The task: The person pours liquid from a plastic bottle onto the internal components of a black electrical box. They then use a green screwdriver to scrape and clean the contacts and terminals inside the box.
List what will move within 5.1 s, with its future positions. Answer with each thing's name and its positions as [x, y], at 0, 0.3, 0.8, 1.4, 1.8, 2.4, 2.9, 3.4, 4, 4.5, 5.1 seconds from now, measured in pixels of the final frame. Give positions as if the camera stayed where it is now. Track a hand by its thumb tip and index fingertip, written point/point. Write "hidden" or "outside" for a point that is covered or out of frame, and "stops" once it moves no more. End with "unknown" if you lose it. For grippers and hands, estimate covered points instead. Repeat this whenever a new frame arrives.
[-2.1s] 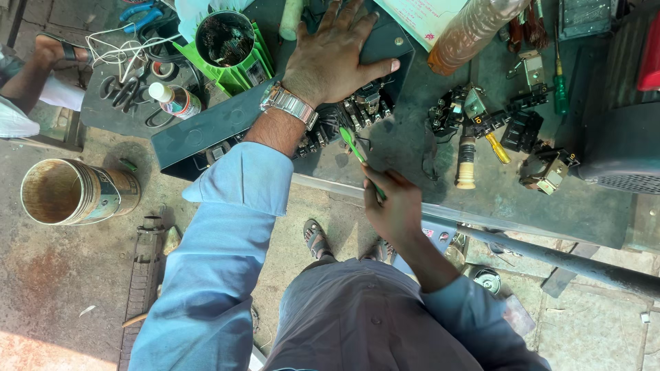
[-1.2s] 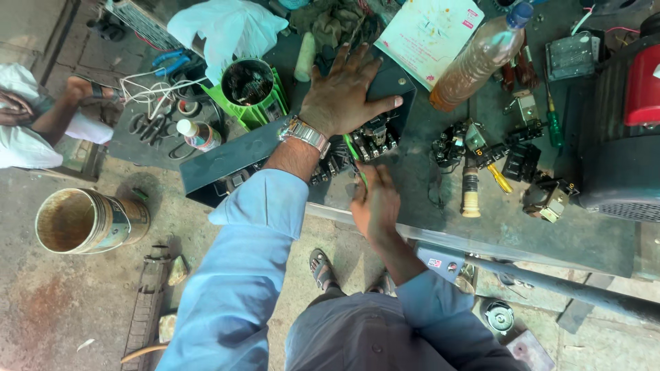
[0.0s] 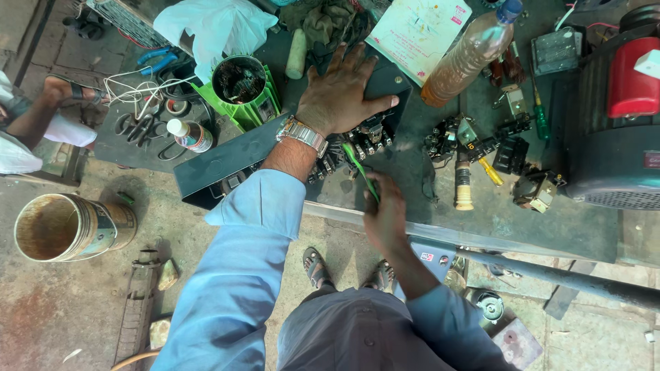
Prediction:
green toothbrush: [364, 174] [377, 175] [381, 180] [369, 176] [377, 162] [395, 142] [391, 144] [398, 137] [392, 154] [397, 161] [386, 179]
left hand: [395, 106]/[371, 59] [396, 105]/[372, 60] [397, 102]/[372, 57] [398, 103]/[373, 58] [398, 101]/[373, 54] [398, 92]/[378, 54] [392, 78]/[388, 35] [397, 84]/[396, 40] [400, 91]/[398, 46] stops
right hand: [369, 192]/[370, 177] [383, 194]/[384, 177] [386, 193]/[381, 175] [381, 197]/[370, 176] [381, 180]/[378, 159] [398, 149]/[397, 133] [401, 157]/[392, 137] [404, 148]/[397, 128] [402, 170]/[394, 149] [411, 177]/[400, 156] [381, 187]/[376, 173]

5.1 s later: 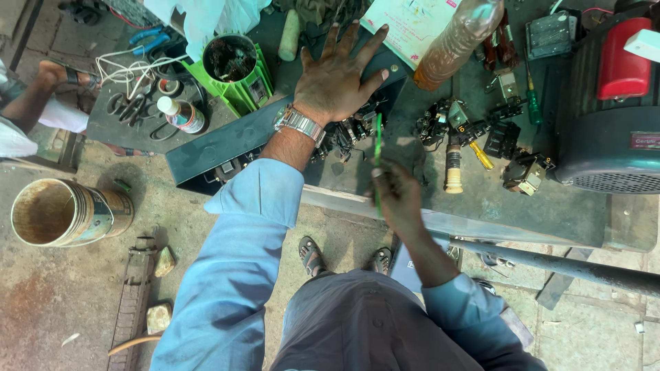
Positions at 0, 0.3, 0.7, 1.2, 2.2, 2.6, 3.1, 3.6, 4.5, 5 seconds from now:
green toothbrush: [377, 163] [344, 163] [368, 161] [369, 169] [378, 186] [340, 171] [335, 171] [340, 183] [332, 167] [328, 165]
black electrical box: [291, 125] [291, 124] [289, 128] [282, 138] [292, 122] [297, 121] [302, 123] [299, 120] stops
left hand: [389, 73]/[388, 25] [388, 76]/[386, 28] [383, 78]/[381, 31] [379, 81]/[376, 37] [381, 103]/[373, 35] [314, 136]/[296, 76] [322, 143]/[304, 83] [319, 136]/[298, 78] [318, 132]/[298, 81] [316, 129]/[297, 80]
right hand: [372, 171]/[368, 158] [331, 166]/[322, 168] [370, 157]/[352, 156] [373, 159]/[355, 159] [380, 176]/[361, 181] [341, 183]/[341, 173] [337, 188]/[338, 178] [341, 193]/[341, 180] [339, 186]/[334, 162] [331, 167]/[324, 155]

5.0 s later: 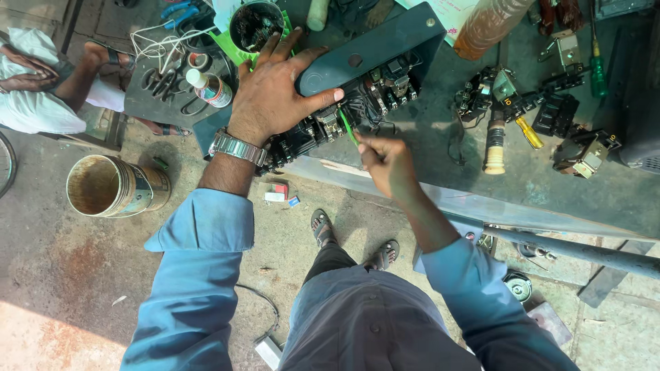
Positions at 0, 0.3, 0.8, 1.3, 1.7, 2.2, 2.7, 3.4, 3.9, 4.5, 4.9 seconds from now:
green toothbrush: [356, 142] [370, 136] [366, 135] [375, 137] [381, 150] [371, 139] [375, 158] [366, 139] [365, 135] [363, 139] [360, 153]
left hand: [345, 103]/[326, 50] [344, 103]/[325, 51] [346, 101]/[326, 50] [349, 101]/[330, 48] [349, 97]/[326, 46] [343, 85]/[323, 34] [341, 77]/[321, 28] [347, 90]/[326, 40] stops
right hand: [360, 145]/[353, 132] [373, 138]/[367, 125] [369, 133]/[362, 118] [372, 135]/[365, 122] [382, 152]/[377, 136] [378, 158]/[376, 139] [374, 161]/[372, 145] [375, 156]/[366, 133] [363, 147]/[359, 124] [364, 148]/[362, 131] [365, 172]/[358, 151]

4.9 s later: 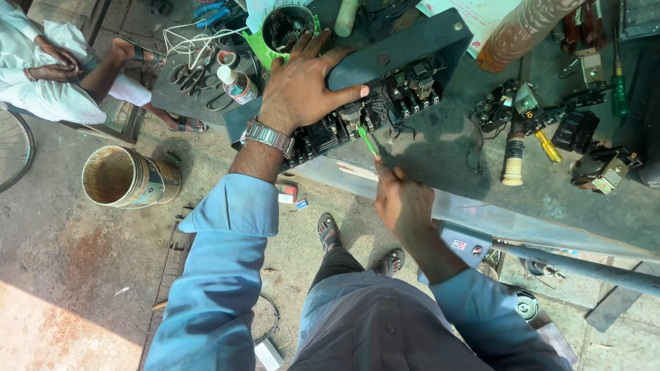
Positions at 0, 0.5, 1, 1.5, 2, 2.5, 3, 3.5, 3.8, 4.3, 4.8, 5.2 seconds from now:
green toothbrush: [376, 158] [372, 151] [369, 146] [373, 158] [369, 163] [365, 146] [369, 154] [361, 151] [362, 156] [353, 143] [364, 158] [370, 169]
right hand: [381, 177]/[375, 155] [378, 173]/[373, 146] [374, 166]/[369, 140] [369, 159]/[366, 137] [374, 177]/[369, 156] [375, 174]/[369, 152] [373, 157]/[366, 144] [362, 159]/[357, 144] [360, 163]/[358, 147] [361, 172]/[357, 140] [371, 178]/[363, 151] [379, 184]/[373, 163]

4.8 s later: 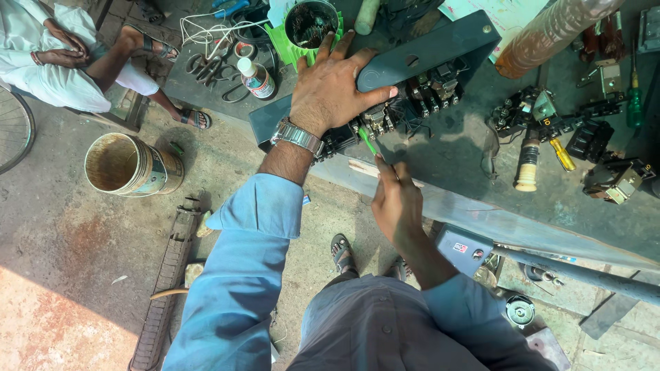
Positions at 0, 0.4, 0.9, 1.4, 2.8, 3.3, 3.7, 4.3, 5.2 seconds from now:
green toothbrush: [377, 158] [382, 168] [389, 131] [387, 122] [423, 152] [371, 168] [366, 168] [361, 152] [367, 167]
black electrical box: [375, 87] [375, 87] [375, 87] [374, 89] [393, 78] [395, 79] [400, 73] [399, 85] [398, 80]
left hand: [396, 98]/[376, 51] [396, 99]/[376, 52] [388, 76]/[375, 51] [377, 68]/[375, 53] [419, 73]/[383, 35] [366, 100]/[335, 63] [369, 100]/[342, 70] [373, 102]/[343, 77] [375, 99]/[343, 72]
right hand: [383, 177]/[377, 150] [390, 184]/[385, 162] [393, 151]/[390, 130] [389, 138]/[382, 113] [423, 174]/[426, 149] [379, 188]/[374, 165] [373, 193]/[368, 164] [367, 182]/[368, 159] [371, 174]/[366, 159]

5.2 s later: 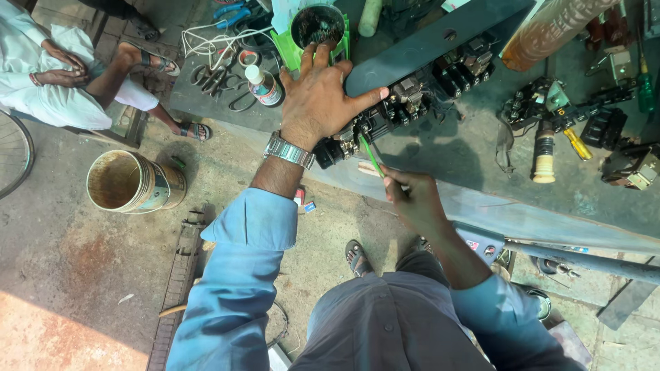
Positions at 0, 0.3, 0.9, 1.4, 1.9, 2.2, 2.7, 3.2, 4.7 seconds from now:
green toothbrush: [377, 168] [375, 172] [359, 157] [369, 164] [379, 174] [353, 169] [368, 170] [367, 165] [350, 184]
black electrical box: [407, 78] [406, 79] [400, 83] [409, 73] [414, 71] [412, 70] [413, 69] [416, 67] [400, 89]
left hand: [386, 98]/[350, 74] [384, 98]/[348, 77] [382, 101]/[344, 76] [388, 96]/[352, 70] [394, 92]/[357, 69] [394, 92]/[355, 68] [395, 93]/[359, 68] [400, 95]/[359, 73] [380, 104]/[345, 83]
right hand: [382, 175]/[376, 160] [378, 179]/[375, 160] [370, 179]/[362, 157] [375, 178]/[366, 153] [378, 184]/[374, 159] [364, 181]/[361, 162] [375, 190]/[366, 164] [374, 191]/[369, 163] [353, 203]/[346, 177]

